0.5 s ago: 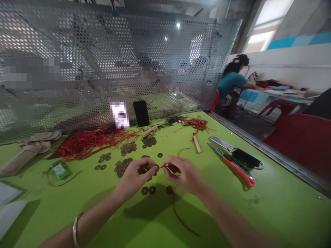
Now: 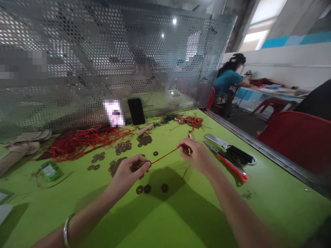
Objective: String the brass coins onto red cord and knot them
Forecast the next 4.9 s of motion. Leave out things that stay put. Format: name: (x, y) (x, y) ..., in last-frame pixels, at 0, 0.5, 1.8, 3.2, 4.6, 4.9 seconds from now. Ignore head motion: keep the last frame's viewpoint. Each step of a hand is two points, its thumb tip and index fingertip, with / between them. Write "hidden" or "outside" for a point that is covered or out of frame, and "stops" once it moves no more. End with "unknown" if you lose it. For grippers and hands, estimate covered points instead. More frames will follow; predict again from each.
red cord strung with brass coins: (148, 164) (148, 164) (144, 161) (150, 170) (137, 162) (137, 161)
brass coin: (164, 188) (164, 188) (164, 188) (164, 188) (164, 168) (163, 166)
left hand: (151, 164)/(149, 168) (151, 164)/(149, 167) (147, 162)/(145, 164) (153, 170)/(152, 173) (140, 163)/(139, 163) (139, 163)/(138, 163)
right hand: (183, 149)/(179, 150) (186, 141)/(184, 142) (218, 130)/(221, 127) (159, 165)/(156, 163) (163, 173)/(165, 167) (163, 173)/(164, 164)

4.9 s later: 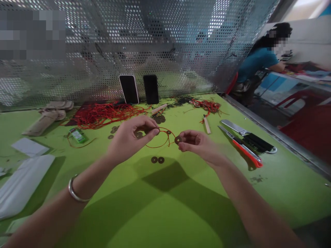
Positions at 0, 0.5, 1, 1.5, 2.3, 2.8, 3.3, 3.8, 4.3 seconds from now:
red cord strung with brass coins: (156, 130) (157, 130) (167, 141) (168, 142) (170, 144) (170, 146) (170, 146) (170, 148) (170, 151)
brass coin: (178, 140) (177, 139) (178, 137) (177, 140) (176, 141) (176, 143) (175, 145) (174, 147) (174, 150)
left hand: (159, 132)/(156, 133) (157, 131)/(158, 134) (168, 145)/(169, 145) (169, 142)/(169, 143) (172, 143)/(170, 145) (172, 147)/(172, 149) (171, 148)/(172, 150) (171, 149)/(173, 151) (171, 152)/(171, 154)
right hand: (179, 145)/(179, 138) (178, 145)/(178, 138) (180, 142)/(177, 135) (177, 142)/(177, 141) (177, 142)/(175, 140) (178, 142)/(176, 141) (176, 146)/(174, 145) (175, 148)/(172, 146) (191, 130)/(190, 125)

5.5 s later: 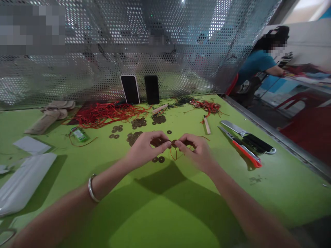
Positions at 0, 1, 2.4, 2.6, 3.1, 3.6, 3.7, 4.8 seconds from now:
red cord strung with brass coins: (170, 144) (171, 141) (159, 158) (142, 170) (125, 179) (127, 175) (128, 176) (129, 178)
brass coin: (175, 143) (176, 139) (162, 160) (144, 170) (129, 178) (131, 174) (132, 175) hidden
left hand: (171, 144)/(170, 146) (173, 142)/(170, 143) (160, 161)/(158, 162) (141, 172)/(140, 174) (125, 180)/(125, 184) (127, 175)/(126, 182) (127, 176)/(127, 183) (128, 178)/(129, 181)
right hand: (175, 143)/(177, 149) (178, 140)/(179, 138) (200, 124)/(194, 121) (201, 125)/(199, 122) (156, 121)/(152, 115) (138, 107)/(130, 95) (139, 107)/(131, 95) (133, 108)/(133, 100)

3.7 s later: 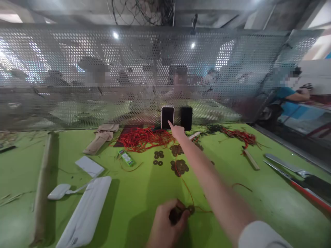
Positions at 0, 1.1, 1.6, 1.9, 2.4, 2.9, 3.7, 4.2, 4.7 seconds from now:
red cord strung with brass coins: (187, 210) (188, 213) (189, 213) (191, 220) (195, 226) (193, 221) (192, 215) (191, 211) (188, 213)
brass coin: (191, 209) hidden (194, 212) (196, 220) (200, 226) (196, 220) (195, 214) stops
left hand: (187, 211)/(186, 218) (187, 213)/(187, 217) (188, 214)/(188, 217) (191, 222)/(190, 223) (196, 227)/(194, 229) (194, 224)/(191, 224) (194, 217)/(192, 221) (191, 215)/(190, 220) (190, 215)/(187, 221)
right hand: (175, 131)/(169, 120) (173, 132)/(172, 125) (181, 188)/(183, 197) (202, 155)/(198, 157) (230, 150)/(226, 147) (224, 161)/(223, 149) (201, 208)/(197, 209) (201, 212)/(190, 203) (197, 217)/(190, 216)

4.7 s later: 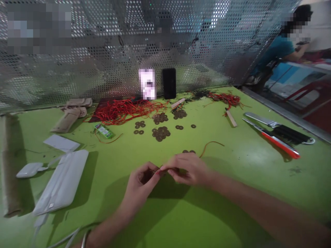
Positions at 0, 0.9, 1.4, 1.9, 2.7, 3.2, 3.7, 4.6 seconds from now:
red cord strung with brass coins: (161, 171) (162, 172) (163, 172) (163, 173) (166, 176) (164, 170) (162, 174) (162, 173)
left hand: (161, 172)/(161, 177) (164, 172)/(162, 179) (164, 174)/(162, 179) (164, 175)/(162, 180) (166, 176)/(165, 181) (162, 173)/(162, 170) (162, 180)/(162, 169) (164, 179)/(165, 169)
right hand: (168, 172)/(162, 173) (194, 128)/(191, 131) (231, 108)/(231, 111) (183, 152)/(173, 145) (172, 182)/(166, 174) (173, 175)/(168, 166) (171, 177)/(167, 168) (171, 179)/(170, 172)

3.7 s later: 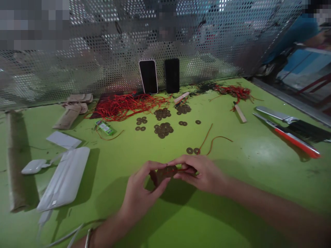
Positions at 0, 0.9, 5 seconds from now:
red cord strung with brass coins: (164, 173) (165, 173) (168, 158)
brass coin: (172, 171) (172, 172) (173, 158)
left hand: (164, 179)/(165, 168) (166, 179)/(168, 169) outside
right hand: (174, 177)/(170, 167) (174, 179)/(173, 171) (175, 167)/(170, 156)

